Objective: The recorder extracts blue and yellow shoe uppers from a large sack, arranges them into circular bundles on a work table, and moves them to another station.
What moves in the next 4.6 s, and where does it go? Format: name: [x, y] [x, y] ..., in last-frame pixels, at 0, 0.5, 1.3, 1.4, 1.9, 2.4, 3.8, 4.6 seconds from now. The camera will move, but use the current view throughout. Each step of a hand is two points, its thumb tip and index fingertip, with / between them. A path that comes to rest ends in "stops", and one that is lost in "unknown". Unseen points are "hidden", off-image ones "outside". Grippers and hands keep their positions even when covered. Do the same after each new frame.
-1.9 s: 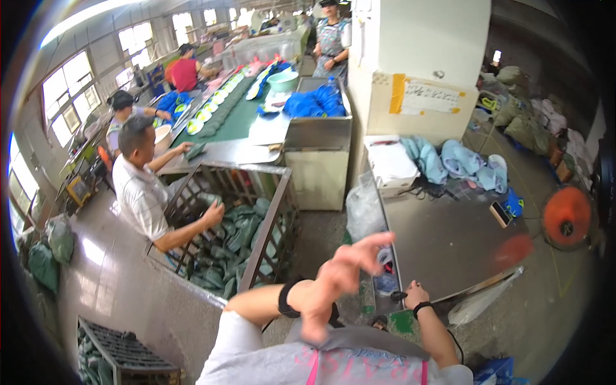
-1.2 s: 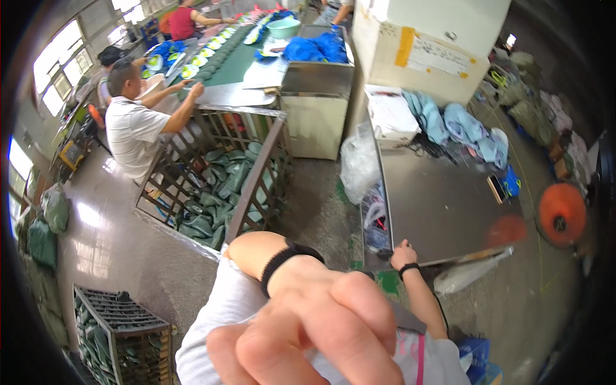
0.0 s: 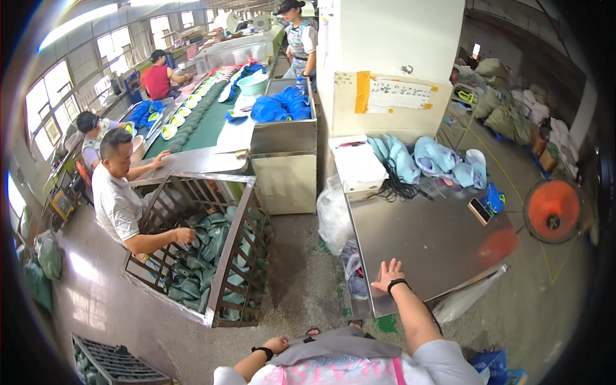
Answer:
left hand: [288, 344]/[287, 343] [278, 328]/[277, 324] [219, 309]/[207, 298] [220, 314]/[205, 303] [226, 316]/[213, 307] [223, 305]/[215, 307] [385, 318]/[398, 299] [331, 154]/[217, 109]
right hand: [373, 286]/[387, 261] [373, 298]/[386, 280] [377, 298]/[381, 287] [378, 297]/[381, 287] [377, 297]/[385, 287] [380, 296]/[387, 289] [416, 352]/[421, 343] [404, 378]/[406, 373]

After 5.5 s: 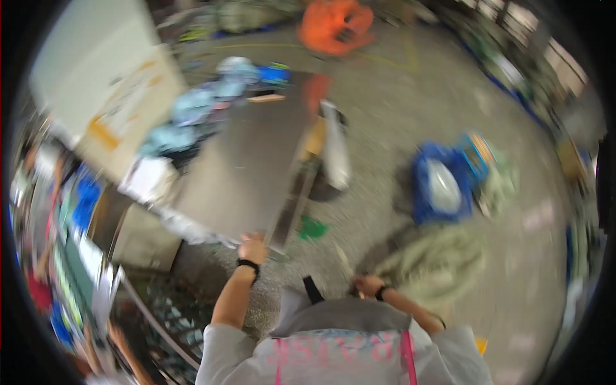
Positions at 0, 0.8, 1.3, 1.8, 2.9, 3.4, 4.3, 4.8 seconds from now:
large green woven sack: [433, 265] [433, 265] [449, 229] [428, 250] [503, 241] [509, 229] [489, 239] [462, 258]
left hand: [264, 249]/[255, 234] [246, 248]/[244, 237] [247, 255]/[236, 236] [357, 304]/[355, 297] [454, 244]/[455, 244] [479, 225]/[477, 221] [461, 226]/[464, 219] [425, 293]/[423, 291]
right hand: [356, 285]/[356, 283] [396, 314]/[394, 312] [417, 286]/[420, 279] [423, 261]/[422, 258] [463, 253]/[460, 254] [480, 275]/[477, 277] [465, 268]/[466, 263] [455, 292]/[452, 289]

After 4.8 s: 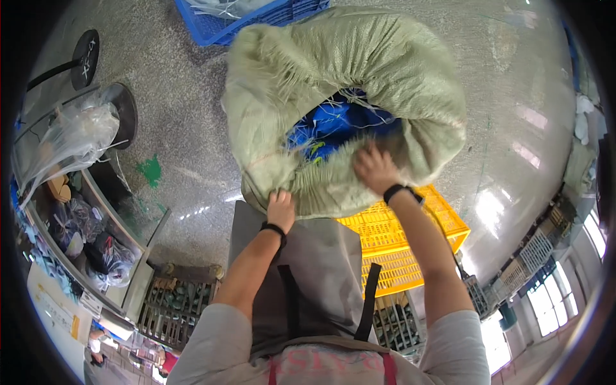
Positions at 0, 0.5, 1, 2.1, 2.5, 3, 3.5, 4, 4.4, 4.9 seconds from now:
large bundle of blue shoe uppers: hidden hidden hidden hidden hidden [321, 144] [332, 285] hidden hidden outside
small bundle of blue shoe uppers: hidden hidden hidden hidden hidden [374, 117] [418, 180] hidden hidden hidden
left hand: [296, 205]/[295, 200] [315, 192]/[316, 180] [280, 187]/[267, 180] [217, 136]/[205, 122] [280, 150]/[281, 135] [283, 181]/[274, 175] [303, 309]/[284, 302] unknown
right hand: [368, 174]/[364, 163] [382, 156]/[396, 138] [446, 112]/[459, 104] [493, 52]/[506, 34] [370, 113]/[370, 102] [378, 113]/[368, 98] [454, 211]/[441, 196] unknown

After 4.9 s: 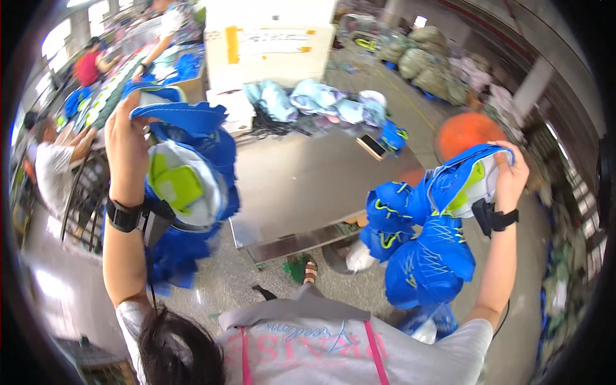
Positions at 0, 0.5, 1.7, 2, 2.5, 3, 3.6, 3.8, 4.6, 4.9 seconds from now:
large bundle of blue shoe uppers: [188, 183] [325, 143] [270, 169] [279, 173] [308, 155] [315, 153] [316, 168] [314, 168] [315, 158] [316, 157]
small bundle of blue shoe uppers: [428, 231] [392, 160] [392, 145] stops
left hand: [146, 109]/[144, 90] [248, 97]/[258, 97] [276, 227]/[273, 204] [280, 231]/[278, 206] [305, 173]/[306, 155] [308, 148]/[309, 135] [297, 158]/[295, 154] [299, 157]/[300, 150] [292, 141]/[293, 146] [301, 142]/[299, 146]
right hand: [499, 154]/[498, 145] [422, 112]/[416, 104] [291, 213]/[271, 213] [317, 217]/[297, 211] [329, 179]/[323, 180] [329, 145]/[320, 132] [330, 159]/[329, 159] [333, 166]/[330, 162] [327, 159]/[323, 153] [318, 155]/[314, 155]

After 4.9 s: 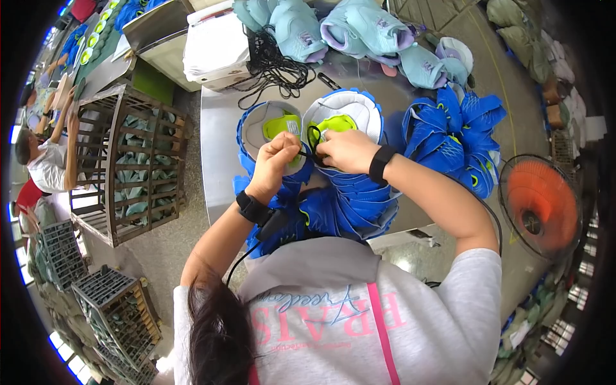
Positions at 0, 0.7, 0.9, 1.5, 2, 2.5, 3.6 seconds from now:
large bundle of blue shoe uppers: [318, 183] [319, 185] [321, 184] [325, 179] [318, 182] [308, 193] [321, 175]
black cord: [312, 146] [322, 145] [330, 148] [381, 120] [338, 118] [254, 83] [388, 103]
left hand: [296, 150]/[293, 158] [313, 159]/[310, 159] [321, 159]/[323, 155] [355, 165]/[361, 151] [330, 112]/[337, 106] [265, 80]/[273, 85] [380, 140]/[374, 120]
right hand: [328, 160]/[324, 154] [336, 156]/[334, 152] [343, 157]/[343, 155] [443, 64]/[424, 67] [344, 132]/[350, 130] [371, 90]/[383, 70] [394, 80]/[396, 87]

